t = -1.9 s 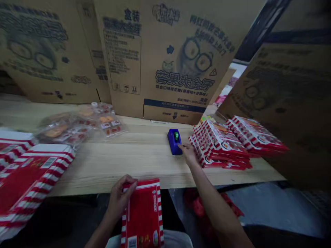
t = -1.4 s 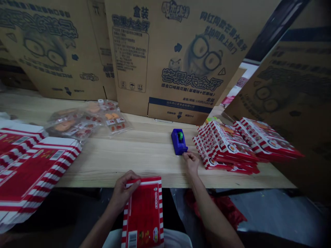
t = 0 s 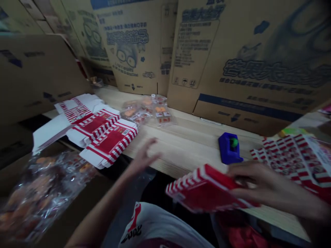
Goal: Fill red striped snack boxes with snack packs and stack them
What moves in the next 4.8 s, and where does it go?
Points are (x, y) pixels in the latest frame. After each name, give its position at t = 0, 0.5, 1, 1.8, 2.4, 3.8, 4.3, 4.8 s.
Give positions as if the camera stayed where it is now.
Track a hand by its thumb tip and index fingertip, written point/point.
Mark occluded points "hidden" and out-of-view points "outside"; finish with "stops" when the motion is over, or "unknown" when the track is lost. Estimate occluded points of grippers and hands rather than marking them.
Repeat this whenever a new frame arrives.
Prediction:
red striped snack box: (209, 191) outside outside stops
red striped snack box: (110, 143) (110, 143) (132, 155) (190, 187) (187, 199) (188, 209) (189, 201) (175, 184)
right hand: (217, 193)/(223, 192) outside (252, 180)/(252, 168) (203, 176)/(200, 171) (206, 172)/(204, 171) (205, 181)/(203, 179) (239, 152)/(232, 154) (243, 166)/(237, 170)

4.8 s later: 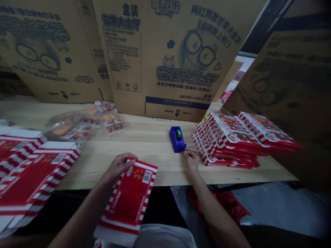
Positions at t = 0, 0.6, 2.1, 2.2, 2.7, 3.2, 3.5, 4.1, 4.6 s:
red striped snack box: (129, 196) (126, 212) (106, 180) (103, 177) (111, 174) (117, 175) (118, 176) (125, 169) (146, 202)
clear snack pack: (113, 123) (113, 123) (136, 136) (140, 134) (156, 172) (156, 168) (151, 171) hidden hidden
left hand: (137, 161)/(136, 161) (144, 173)/(144, 172) (112, 201)/(117, 164) (112, 194)/(113, 161) (122, 187)/(122, 158) (127, 192)/(130, 160) (128, 195)/(131, 161) (141, 178)/(126, 152) (134, 184)/(132, 166)
right hand: (185, 151)/(183, 156) (145, 177)/(153, 176) (135, 138)/(130, 134) (142, 133)/(137, 129) (151, 159)/(144, 155) (146, 165)/(138, 161) (156, 157)/(150, 153) (147, 171)/(157, 165) (162, 176)/(163, 165)

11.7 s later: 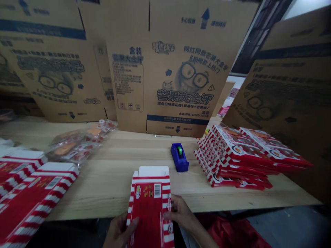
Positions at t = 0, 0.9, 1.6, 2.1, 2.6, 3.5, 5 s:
red striped snack box: (151, 210) (146, 235) outside outside outside outside (120, 243)
right hand: (163, 224)/(158, 208) (162, 194)/(161, 196) (159, 201)/(160, 202) (155, 194)/(153, 191) (157, 203)/(157, 197) (161, 207)/(160, 209) (183, 173)/(182, 178)

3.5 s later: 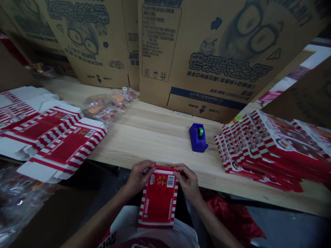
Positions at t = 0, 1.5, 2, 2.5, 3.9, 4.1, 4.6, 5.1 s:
red striped snack box: (159, 198) (141, 185) (142, 192) (129, 159) (124, 159) (123, 154) (132, 157) (138, 158)
clear snack pack: (101, 110) (101, 110) (101, 110) (101, 110) (158, 134) (167, 145) (167, 152) hidden
left hand: (155, 169)/(156, 169) (156, 151)/(154, 152) (161, 168)/(159, 165) (103, 147)/(104, 148) (125, 175)/(132, 146) (126, 166)/(129, 142) (137, 172)/(142, 145) (143, 172)/(148, 145)
right hand: (175, 172)/(174, 173) (201, 151)/(198, 155) (161, 169)/(167, 171) (149, 128)/(149, 130) (159, 118)/(160, 121) (166, 126)/(165, 124) (156, 147)/(154, 146) (162, 155)/(165, 147)

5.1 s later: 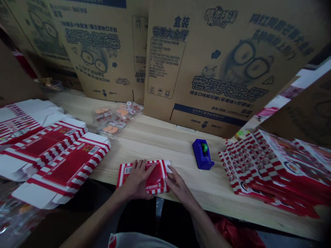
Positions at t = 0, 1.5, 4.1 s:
red striped snack box: (143, 177) (163, 235) (170, 237)
left hand: (148, 194)/(153, 163) (157, 195)/(156, 198) (168, 195)/(162, 192)
right hand: (170, 175)/(170, 164) (178, 196)/(175, 196) (208, 172)/(206, 177)

